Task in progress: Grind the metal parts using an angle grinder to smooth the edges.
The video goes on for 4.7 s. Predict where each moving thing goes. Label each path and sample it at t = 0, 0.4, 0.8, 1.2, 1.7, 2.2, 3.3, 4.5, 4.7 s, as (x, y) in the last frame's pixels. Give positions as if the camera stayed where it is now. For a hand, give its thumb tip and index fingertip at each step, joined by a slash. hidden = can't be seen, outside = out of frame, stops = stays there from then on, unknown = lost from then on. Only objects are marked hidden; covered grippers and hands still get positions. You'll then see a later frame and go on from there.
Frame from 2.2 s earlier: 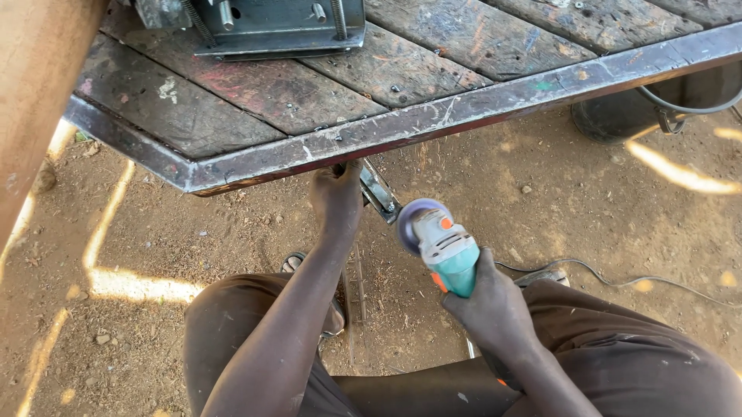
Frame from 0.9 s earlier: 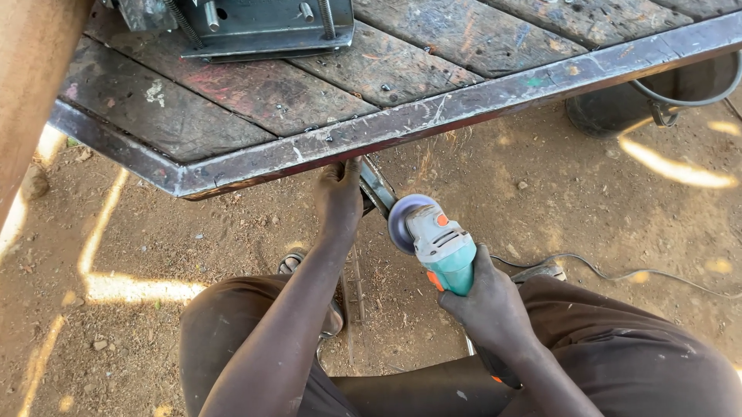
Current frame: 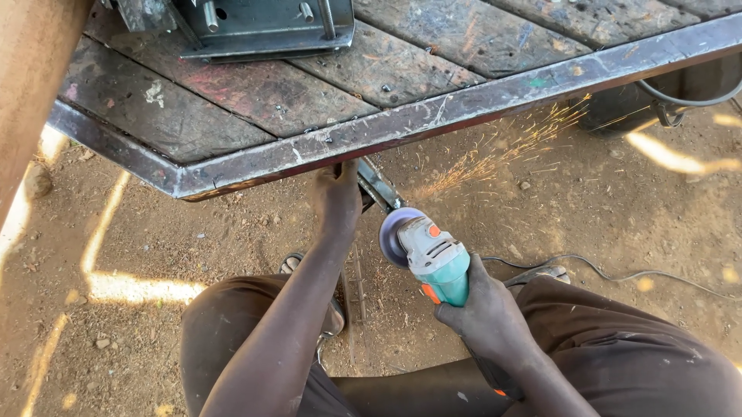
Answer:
teal angle grinder: (448, 278) (456, 272) (457, 268) (458, 267) (458, 262) (480, 256) (461, 244) (441, 290) (439, 289)
welded metal bracket: (376, 185) (382, 185) (385, 187) (382, 185) (386, 181) (388, 183) (317, 259) (335, 262) (334, 262)
left hand: (356, 162)/(351, 183) (366, 159)/(367, 178) (372, 159)/(374, 174) (366, 159)/(370, 176) (378, 159)/(384, 168) (363, 158)/(362, 173) (280, 224)/(300, 222) (309, 219)/(316, 231) (307, 220)/(316, 232)
right hand: (443, 310)/(454, 271) (447, 303)/(465, 270) (449, 300)/(471, 272) (450, 299)/(473, 273) (449, 295)/(472, 265) (462, 282)/(492, 257) (444, 269)/(461, 225) (443, 291)/(415, 300) (444, 293)/(416, 302)

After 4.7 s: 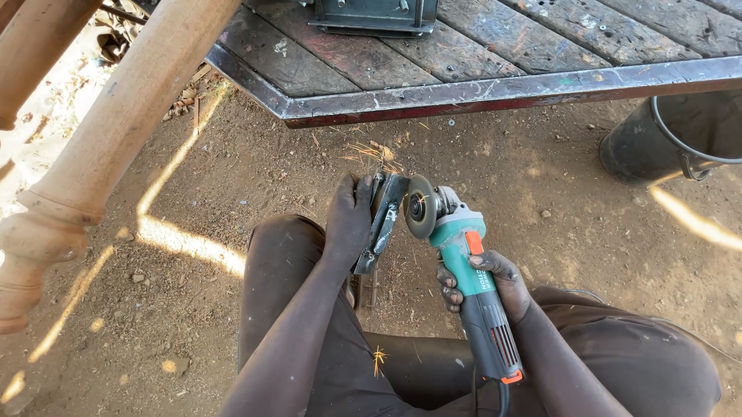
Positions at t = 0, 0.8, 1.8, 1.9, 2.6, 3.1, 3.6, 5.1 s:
teal angle grinder: (467, 257) (469, 257) (481, 234) (490, 232) (491, 246) (496, 247) (507, 236) (478, 233)
welded metal bracket: (381, 221) (380, 226) (385, 234) (374, 233) (351, 310) (368, 321) (391, 225) (422, 186)
left hand: (369, 180)/(370, 195) (372, 185)/(371, 200) (389, 184)/(394, 199) (381, 195)/(373, 197) (307, 305)/(333, 281) (373, 348)/(346, 312) (378, 196)/(397, 210) (383, 165)/(421, 167)
right hand: (471, 260)/(445, 266) (466, 262)/(448, 263) (462, 249)/(489, 223) (470, 248)/(495, 225) (465, 260)/(488, 230) (471, 253)/(493, 232) (484, 244)/(505, 224) (472, 256)/(490, 225)

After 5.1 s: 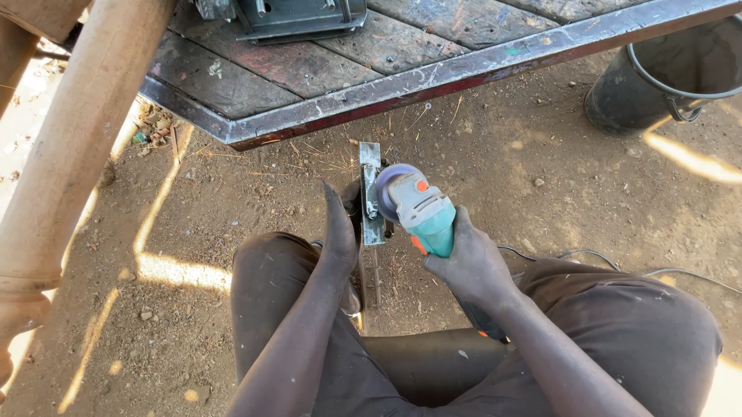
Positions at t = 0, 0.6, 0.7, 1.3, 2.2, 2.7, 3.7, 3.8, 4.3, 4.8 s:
teal angle grinder: (436, 234) (440, 242) (441, 248) (470, 228) (436, 253) (438, 251) (434, 254) (429, 256) (429, 262) (420, 277)
welded metal bracket: (371, 195) (364, 190) (357, 184) (345, 201) (357, 223) (357, 220) (362, 218) (358, 214) (336, 198) (333, 188)
left hand: (322, 182)/(370, 174) (316, 183)/(362, 171) (307, 178)/(356, 162) (326, 194)/(341, 184) (338, 193)/(358, 212) (332, 190)/(355, 209) (347, 192)/(372, 198) (341, 189)/(368, 194) (312, 179)/(334, 178) (301, 164)/(328, 168)
right hand: (431, 260)/(449, 222) (430, 271)/(446, 231) (435, 279)/(447, 238) (445, 253)/(460, 216) (415, 282)/(427, 234) (419, 276)/(428, 229) (424, 281)/(445, 233) (422, 286)/(440, 236) (425, 294)/(444, 235) (422, 310)/(400, 257)

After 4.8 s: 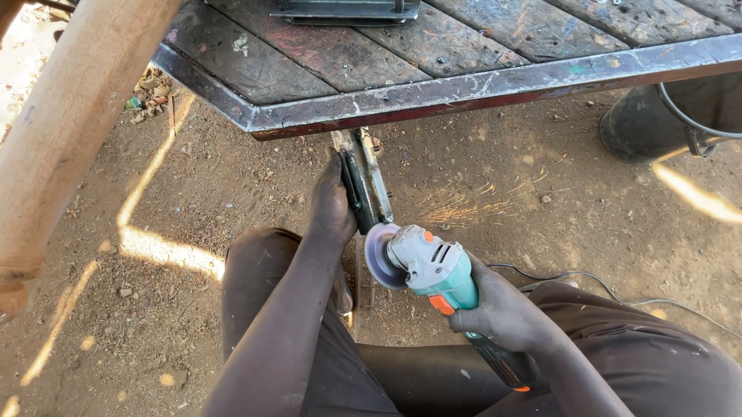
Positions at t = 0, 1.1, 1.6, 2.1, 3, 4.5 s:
teal angle grinder: (452, 287) (456, 275) (503, 250) (475, 268) (432, 286) (454, 281)
welded metal bracket: (363, 182) (359, 181) (367, 172) (318, 245) (300, 216) (246, 272)
left hand: (334, 153)/(359, 160) (324, 152)/(350, 155) (326, 146)/(348, 155) (249, 229)/(282, 208) (237, 207)/(273, 182) (168, 293)/(178, 269)
right hand: (453, 322)/(430, 263) (448, 308)/(448, 252) (483, 268)/(491, 238) (450, 302)/(461, 249) (429, 326)/(437, 259) (434, 315)/(448, 258)

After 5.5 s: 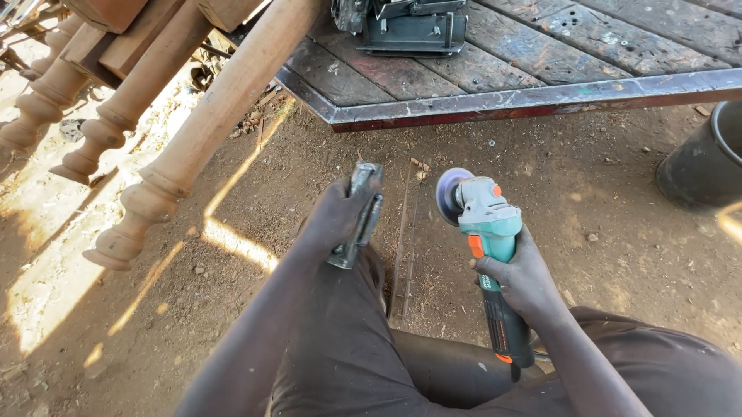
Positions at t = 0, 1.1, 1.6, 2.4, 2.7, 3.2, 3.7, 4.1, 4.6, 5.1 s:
teal angle grinder: (494, 243) (490, 227) (484, 235) (471, 245) (467, 250) (503, 237) (504, 240) (524, 238) (523, 234) (514, 231)
welded metal bracket: (359, 215) (432, 224) (428, 212) (408, 193) (393, 198) (340, 222) (344, 261) (383, 207) (440, 236) (450, 231)
left hand: (389, 188)/(372, 207) (425, 194)/(429, 194) (402, 176)/(409, 187) (382, 158)/(388, 164) (386, 168)/(386, 174) (317, 218)/(286, 214) (348, 281)/(375, 259) (393, 222)/(368, 209) (438, 201)/(428, 210) (434, 208)/(438, 217)
right hand: (470, 261)/(493, 233) (478, 249)/(503, 226) (476, 259)/(501, 230) (468, 271)/(487, 239) (468, 274)/(486, 242) (491, 263)/(518, 232) (490, 266)/(517, 231) (506, 259)/(534, 230) (511, 257)/(539, 234) (502, 253)/(529, 234)

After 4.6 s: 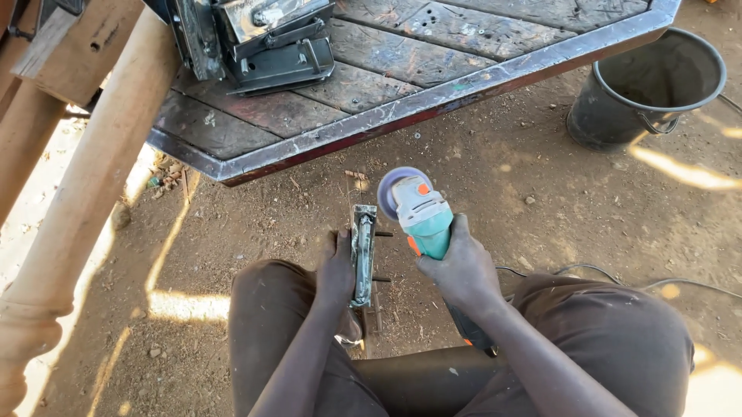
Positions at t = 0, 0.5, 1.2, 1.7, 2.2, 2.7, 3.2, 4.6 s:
welded metal bracket: (363, 255) (374, 246) (372, 239) (374, 239) (375, 235) (380, 242) (381, 244) (367, 230)
left hand: (348, 224)/(348, 231) (352, 228)/(360, 236) (340, 225)/(348, 236) (349, 220)/(358, 228) (337, 213)/(344, 222) (334, 218)/(366, 215) (335, 214)/(371, 211) (313, 213)/(358, 208)

